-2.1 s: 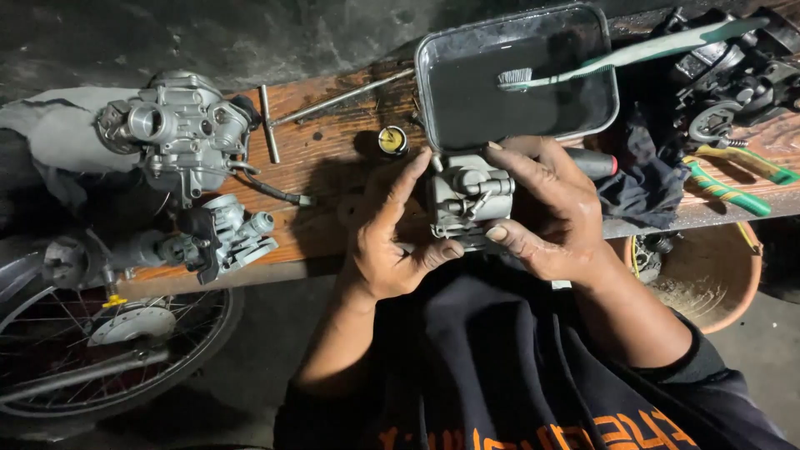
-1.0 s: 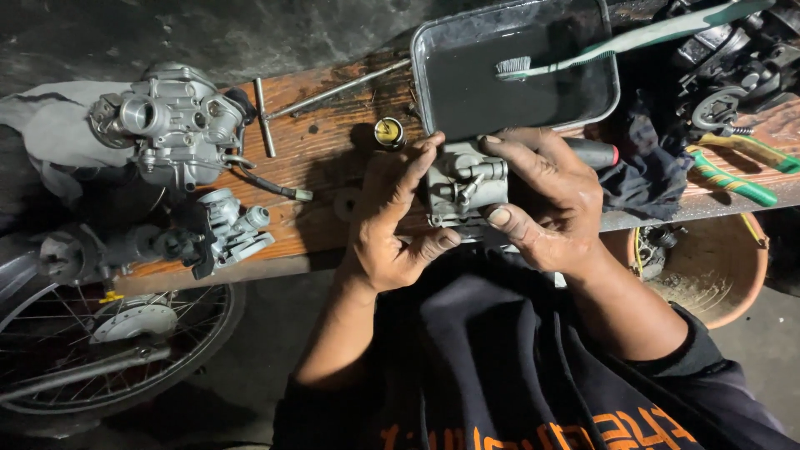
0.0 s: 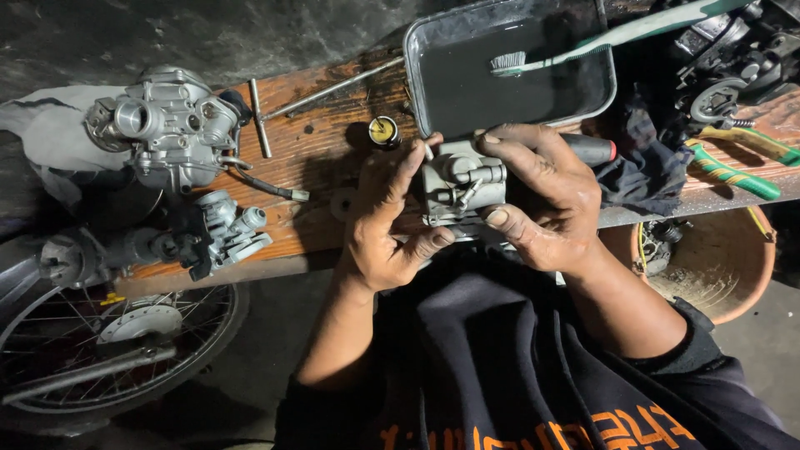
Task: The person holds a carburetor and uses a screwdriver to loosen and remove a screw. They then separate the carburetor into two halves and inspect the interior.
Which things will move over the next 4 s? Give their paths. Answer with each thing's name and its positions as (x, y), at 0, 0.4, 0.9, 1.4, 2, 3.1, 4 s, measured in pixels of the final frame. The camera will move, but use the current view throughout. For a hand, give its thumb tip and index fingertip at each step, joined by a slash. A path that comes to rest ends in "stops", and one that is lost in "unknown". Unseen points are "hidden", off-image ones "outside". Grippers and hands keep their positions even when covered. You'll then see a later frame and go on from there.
left hand: (456, 238)/(421, 144) (457, 239)/(425, 154) (455, 234)/(428, 153) (460, 240)/(421, 170) (479, 246)/(424, 159) (485, 239)/(431, 166) (476, 238)/(430, 174)
right hand: (491, 216)/(487, 145) (483, 222)/(483, 148) (476, 229)/(482, 148) (477, 221)/(506, 155) (461, 239)/(482, 159) (463, 237)/(488, 159) (461, 243)/(488, 163)

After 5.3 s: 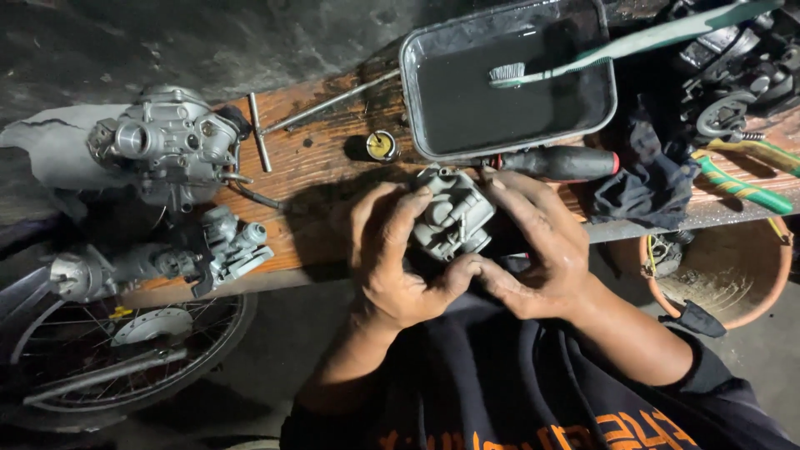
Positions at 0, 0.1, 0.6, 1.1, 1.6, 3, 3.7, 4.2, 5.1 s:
small silver carburetor: (451, 215) (450, 214) (446, 208) (444, 207) (443, 206) (437, 205) (440, 207) (432, 206) (433, 213)
black and red screwdriver handle: (556, 162) (556, 162) (556, 162) (551, 182) (542, 181) stops
left hand: (477, 257)/(424, 194) (475, 253)/(423, 194) (470, 251)/(420, 188) (467, 235)/(422, 186) (464, 235)/(428, 183) (453, 243)/(424, 184) (456, 238)/(424, 186) (450, 239)/(426, 183) (447, 242)/(429, 187)
right hand: (471, 266)/(490, 186) (482, 263)/(499, 191) (581, 202)/(598, 153) (556, 208)/(580, 173) (609, 198)/(608, 158) (606, 158)/(597, 163) (599, 156)/(570, 152) (596, 175)/(573, 166) (477, 168)/(470, 158)

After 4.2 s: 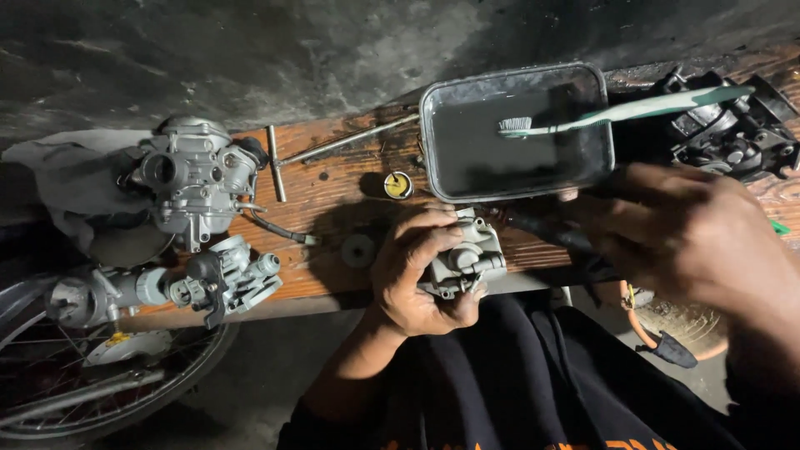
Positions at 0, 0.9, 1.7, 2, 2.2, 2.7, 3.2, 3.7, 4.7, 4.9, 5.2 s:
left hand: (477, 287)/(456, 233) (473, 288)/(458, 236) (475, 290)/(459, 233) (474, 289)/(461, 233) (476, 289)/(462, 233) (471, 290)/(457, 234) (472, 288)/(459, 232) (485, 284)/(451, 233) (492, 300)/(455, 241) (492, 299)/(456, 244) (501, 297)/(457, 241)
right hand: (600, 227)/(581, 217) (508, 226)/(495, 211) (514, 232)/(485, 219) (556, 225)/(540, 201) (596, 199)/(574, 185) (549, 208)/(535, 190) (558, 200)/(524, 198) (560, 223)/(547, 183) (514, 304)/(510, 284) (509, 302)/(505, 286) (501, 306)/(504, 290)

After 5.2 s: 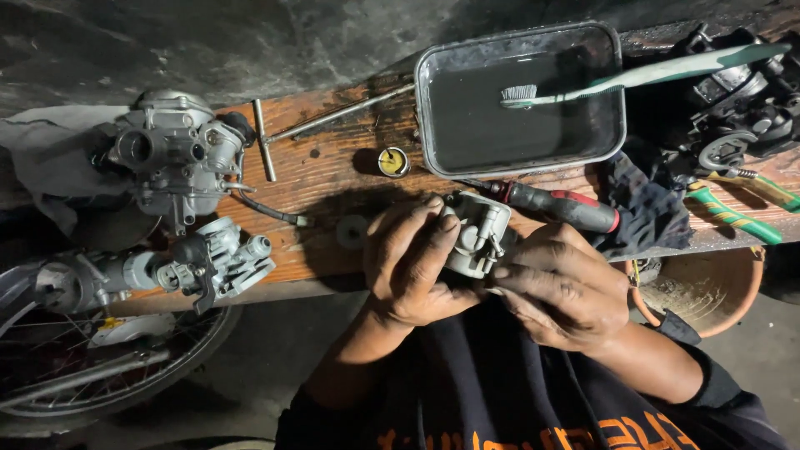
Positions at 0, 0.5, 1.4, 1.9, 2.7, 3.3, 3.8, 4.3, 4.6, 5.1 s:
small silver carburetor: (471, 236) (469, 236) (468, 243) (466, 246) (415, 243) (438, 237) (446, 235) (447, 221) stops
black and red screwdriver handle: (562, 206) (562, 206) (562, 206) (566, 217) (700, 207) (712, 213) (720, 218) (717, 212) (711, 211) (702, 209)
reversible metal screwdriver shaft: (470, 181) (470, 181) (470, 181) (469, 188) (540, 202) (545, 236) (556, 241) (549, 233) (543, 229) (536, 215)
left hand: (499, 282)/(452, 223) (488, 275)/(450, 225) (504, 302)/(421, 204) (511, 291)/(431, 197) (441, 274)/(388, 208) (452, 265)/(422, 198) (454, 262)/(437, 192) (453, 255)/(443, 178) (459, 253)/(448, 181) (472, 253)/(457, 183)
right hand: (499, 291)/(503, 275) (498, 290)/(492, 276) (590, 258)/(602, 215) (575, 254)/(586, 191) (717, 231)/(744, 184) (729, 235)/(743, 186) (743, 244)/(723, 212) (732, 234)/(756, 181) (729, 234)/(766, 180) (717, 226)/(754, 179)

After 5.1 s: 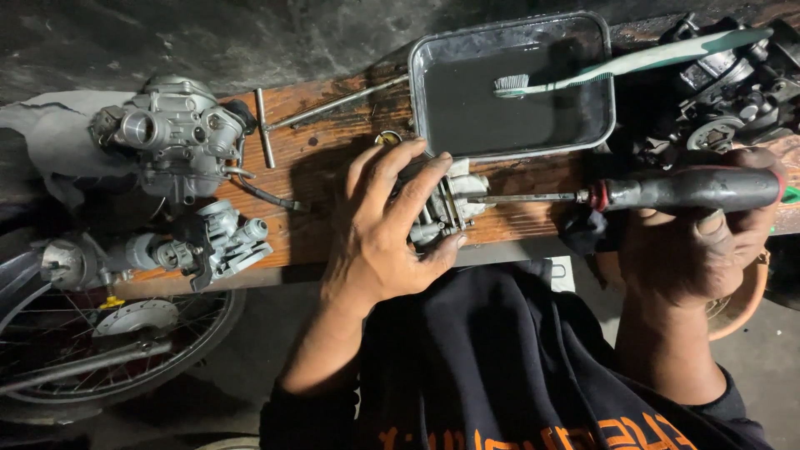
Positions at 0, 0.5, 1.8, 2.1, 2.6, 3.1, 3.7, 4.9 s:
black and red screwdriver handle: (689, 191) (688, 189) (683, 188) (663, 192) (629, 205) (629, 211) (612, 238) (710, 205)
reversible metal screwdriver shaft: (525, 198) (525, 194) (490, 215) (393, 252) (435, 265) (460, 276) (471, 281) (552, 215)
left hand: (460, 232)/(445, 161) (475, 236)/(455, 158) (460, 215)/(459, 205) (417, 253)/(398, 236) (448, 275)/(429, 265) (468, 292)/(456, 282) (465, 304)/(452, 287) (499, 231)/(470, 152)
right hand: (704, 209)/(741, 163) (705, 210)/(745, 161) (714, 213)/(738, 152) (695, 213)/(710, 161) (658, 226)/(670, 164) (651, 237)/(671, 169) (628, 264)/(647, 205) (734, 223)/(728, 196)

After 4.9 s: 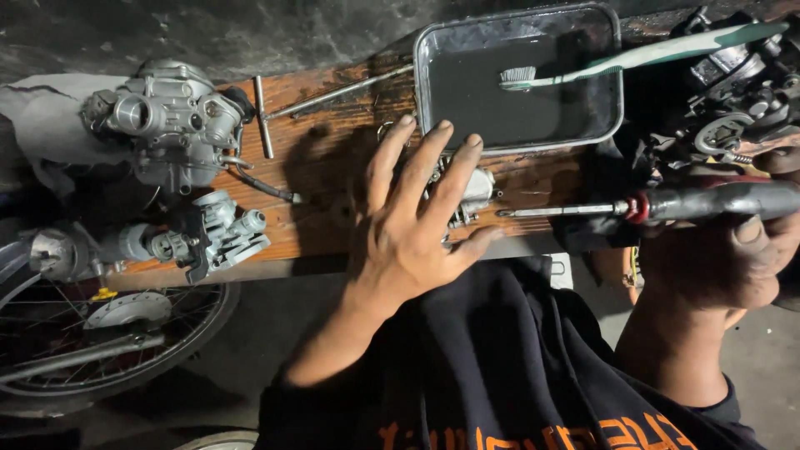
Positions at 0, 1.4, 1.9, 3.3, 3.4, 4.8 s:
small silver carburetor: (456, 194) (432, 201) (435, 203) (439, 203) stops
black and red screwdriver handle: (715, 202) (670, 179) (659, 175) (655, 175) (654, 174) (673, 201)
reversible metal screwdriver shaft: (556, 211) (521, 221) (505, 221) (503, 220) (502, 220) (509, 233)
left hand: (504, 227)/(475, 145) (439, 236)/(442, 162) (443, 240)/(444, 166) (446, 236)/(447, 164) (446, 236)/(447, 166) (444, 238)/(453, 174)
right hand: (739, 221)/(733, 194) (659, 146)/(677, 150) (682, 195)/(731, 129) (682, 171)/(718, 127) (679, 179)/(720, 127) (639, 162)/(692, 176)

